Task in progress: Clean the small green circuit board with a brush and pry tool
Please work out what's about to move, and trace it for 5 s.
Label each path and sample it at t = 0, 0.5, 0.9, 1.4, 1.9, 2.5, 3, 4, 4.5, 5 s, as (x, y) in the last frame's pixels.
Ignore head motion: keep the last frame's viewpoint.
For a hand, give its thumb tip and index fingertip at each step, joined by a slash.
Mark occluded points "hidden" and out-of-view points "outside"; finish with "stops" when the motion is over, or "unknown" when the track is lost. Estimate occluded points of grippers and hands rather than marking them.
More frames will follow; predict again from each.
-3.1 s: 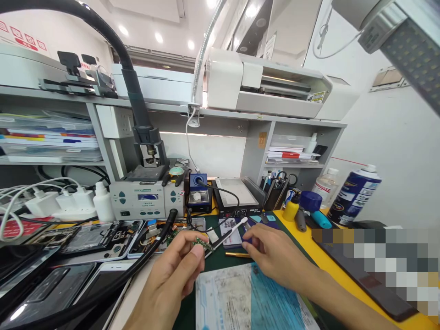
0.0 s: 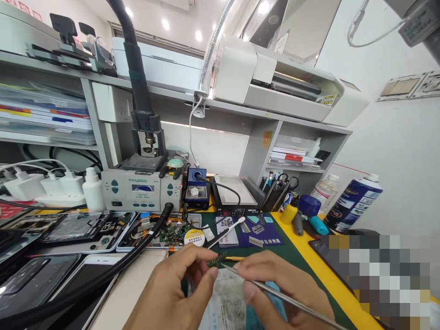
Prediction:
metal tweezers: (280, 296) (272, 295) (259, 297) (240, 295) (245, 294) (241, 297) (245, 297) stops
left hand: (220, 266)/(221, 262) (220, 268)/(220, 271) (221, 267)/(219, 272) (225, 262)/(218, 277) (219, 262)/(219, 281) (227, 263)/(219, 285) (228, 265)/(223, 288) (218, 258)/(215, 294) (216, 260)/(222, 280) (205, 268)/(226, 249)
right hand: (248, 286)/(237, 277) (251, 283)/(239, 279) (252, 287)/(238, 284) (250, 291)/(230, 289) (251, 289)/(231, 287) (239, 302)/(228, 295) (245, 298)/(231, 294) (250, 293)/(233, 291) (252, 295)/(234, 292) (252, 296)/(235, 296)

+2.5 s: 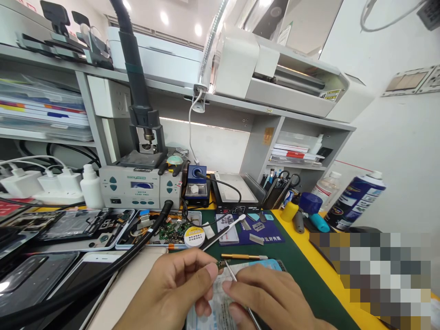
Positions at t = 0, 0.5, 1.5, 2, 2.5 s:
left hand: (228, 261)/(220, 284) (229, 263)/(224, 287) (219, 256)/(216, 292) (217, 258)/(222, 278) (205, 266)/(227, 247)
right hand: (240, 301)/(229, 294) (247, 297)/(233, 293) (252, 292)/(235, 290) (254, 293)/(236, 291) (253, 295)/(236, 295)

